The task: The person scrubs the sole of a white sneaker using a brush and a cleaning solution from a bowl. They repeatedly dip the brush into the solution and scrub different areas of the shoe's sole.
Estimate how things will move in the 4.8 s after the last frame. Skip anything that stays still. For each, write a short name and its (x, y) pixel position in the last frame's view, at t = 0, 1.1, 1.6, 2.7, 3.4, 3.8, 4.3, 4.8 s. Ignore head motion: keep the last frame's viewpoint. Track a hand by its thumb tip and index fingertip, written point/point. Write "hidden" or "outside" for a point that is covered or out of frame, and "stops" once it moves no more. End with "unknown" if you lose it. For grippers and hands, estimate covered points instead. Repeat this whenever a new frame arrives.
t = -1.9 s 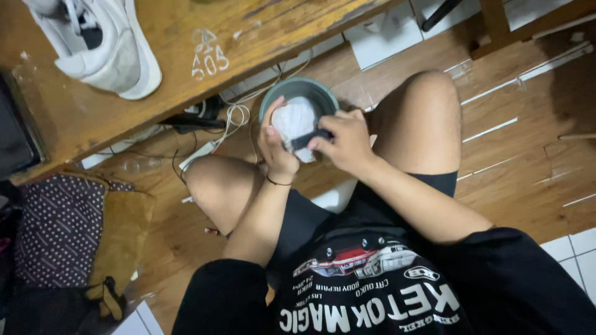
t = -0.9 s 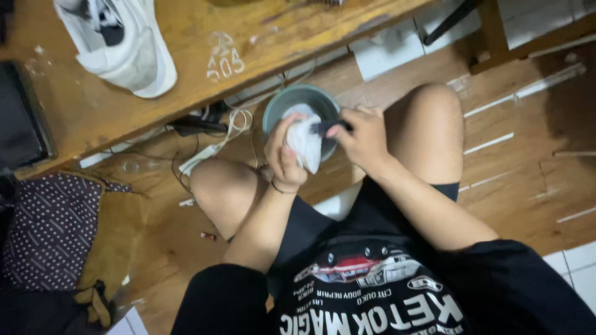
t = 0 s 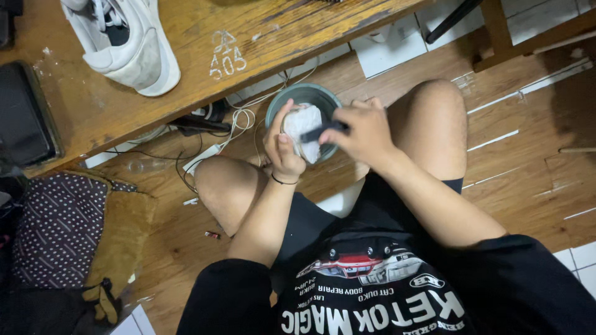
white sneaker with tan sole: (304, 132) (301, 137) (299, 135) (308, 142) (314, 150) (313, 149) (315, 149) (309, 145)
black scrub brush: (328, 129) (334, 116) (331, 118) (333, 116) (331, 114) (337, 113) (332, 110) (332, 107)
left hand: (280, 139)/(291, 103) (259, 129)/(275, 100) (256, 122)/(276, 97) (269, 107)/(291, 93) (289, 100)/(314, 92) (290, 94)/(304, 90) (291, 99)/(313, 90) (277, 97)/(299, 86)
right hand: (319, 137)/(339, 126) (324, 124)/(339, 122) (322, 129)/(338, 121) (317, 134)/(337, 117) (313, 131)/(333, 105) (319, 128)/(344, 109) (317, 122)/(340, 107) (316, 117)/(338, 108)

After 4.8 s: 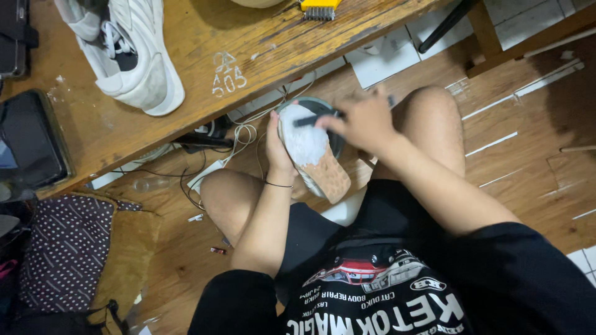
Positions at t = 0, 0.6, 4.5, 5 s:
white sneaker with tan sole: (312, 153) (305, 145) (310, 127) (308, 144)
black scrub brush: (332, 115) (329, 139) hidden (328, 122)
left hand: (278, 108)/(300, 96) (266, 104)/(284, 102) (277, 111)/(304, 90) (275, 118)/(288, 107)
right hand: (317, 125)/(339, 116) (319, 143)/(338, 134) outside (341, 141)/(331, 134)

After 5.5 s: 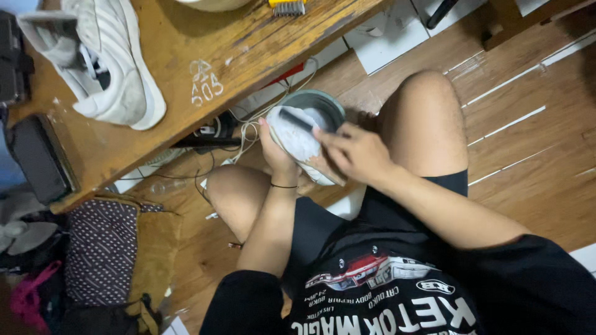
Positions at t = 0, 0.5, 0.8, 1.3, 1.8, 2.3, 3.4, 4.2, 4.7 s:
white sneaker with tan sole: (304, 144) (298, 142) (300, 142) (303, 144) (301, 142) (299, 142) (313, 157) stops
black scrub brush: (315, 130) (313, 140) (316, 124) (318, 127) (317, 133) (315, 140) (327, 123) (330, 105) (332, 112)
left hand: (269, 111)/(286, 105) (264, 108)/(279, 104) (269, 106)/(283, 103) (270, 111)/(282, 109) (262, 109)/(278, 106) (262, 107)/(277, 106) (298, 102)/(324, 113) (297, 99)/(316, 106) (293, 97)/(311, 99)
right hand: (329, 147)/(318, 142) (325, 151)/(313, 147) (326, 142)/(318, 138) (326, 142)/(320, 138) (325, 146)/(316, 142) (324, 150)/(313, 146) (334, 123)/(326, 124) (339, 107)/(347, 104) (339, 116)/(346, 113)

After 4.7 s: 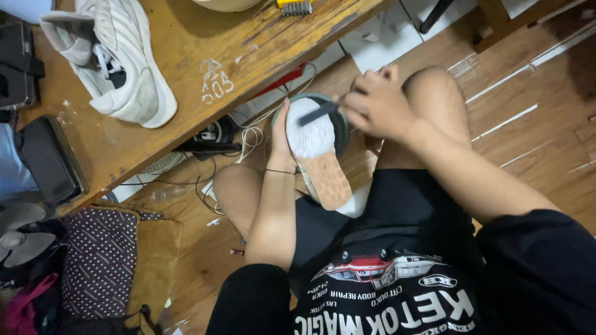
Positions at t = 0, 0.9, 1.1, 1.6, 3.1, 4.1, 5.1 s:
white sneaker with tan sole: (317, 153) (312, 148) (310, 147) (307, 136) (306, 133) (308, 135) (311, 144)
black scrub brush: (335, 105) (331, 109) (330, 108) (332, 116) (331, 114) (328, 119) (332, 111)
left hand: (297, 91)/(315, 93) (280, 91)/(294, 93) (276, 92)/(292, 93) (263, 98)/(282, 92) (264, 104)/(279, 100) (270, 101)/(286, 98) (274, 94)/(294, 91)
right hand: (342, 109)/(349, 106) (335, 115)/(343, 112) (334, 114)/(340, 111) (336, 123)/(336, 118) (333, 124)/(334, 119) (330, 129)/(330, 125) (337, 116)/(339, 114)

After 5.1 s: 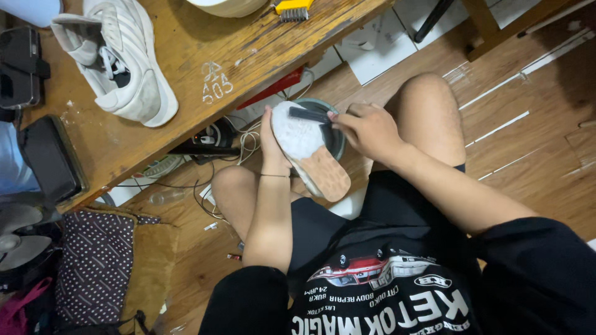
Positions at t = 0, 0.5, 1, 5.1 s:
white sneaker with tan sole: (308, 150) (312, 160) (321, 166) (296, 137)
left hand: (273, 101)/(293, 99) (283, 100)/(305, 98) (294, 104)/(318, 103) (245, 114)/(275, 97)
right hand: (334, 123)/(336, 121) (346, 114)/(348, 115) (339, 115)/(349, 113) outside

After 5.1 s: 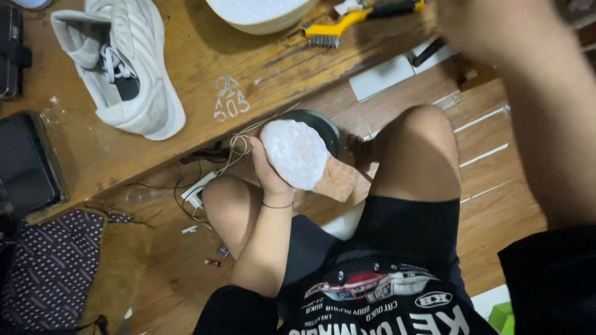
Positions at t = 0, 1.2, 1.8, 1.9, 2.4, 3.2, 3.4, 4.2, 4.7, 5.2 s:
white sneaker with tan sole: (307, 162) (313, 182) (316, 196) (317, 198) (320, 200) (317, 193) (317, 193) (320, 189) (317, 188) (316, 166)
black scrub brush: hidden (327, 157) (336, 183) (337, 148) (337, 150) (339, 177) (337, 171) (338, 162) (343, 159) outside
left hand: (257, 132)/(289, 117) (271, 137)/(292, 127) (294, 125)/(317, 128) (296, 126)/(318, 132) (308, 135)/(328, 145) (303, 131)/(327, 144) (303, 131)/(328, 142) (301, 128)/(328, 133) (291, 133)/(319, 134) (276, 142)/(308, 130)
right hand: (421, 27)/(405, 16) (336, 178)/(326, 170) (350, 178)/(336, 173) (347, 166)/(339, 162) (345, 163)/(350, 162) (352, 177)/(356, 172) (349, 179)/(351, 174) (349, 168)/(351, 163) (355, 166)/(354, 164) outside

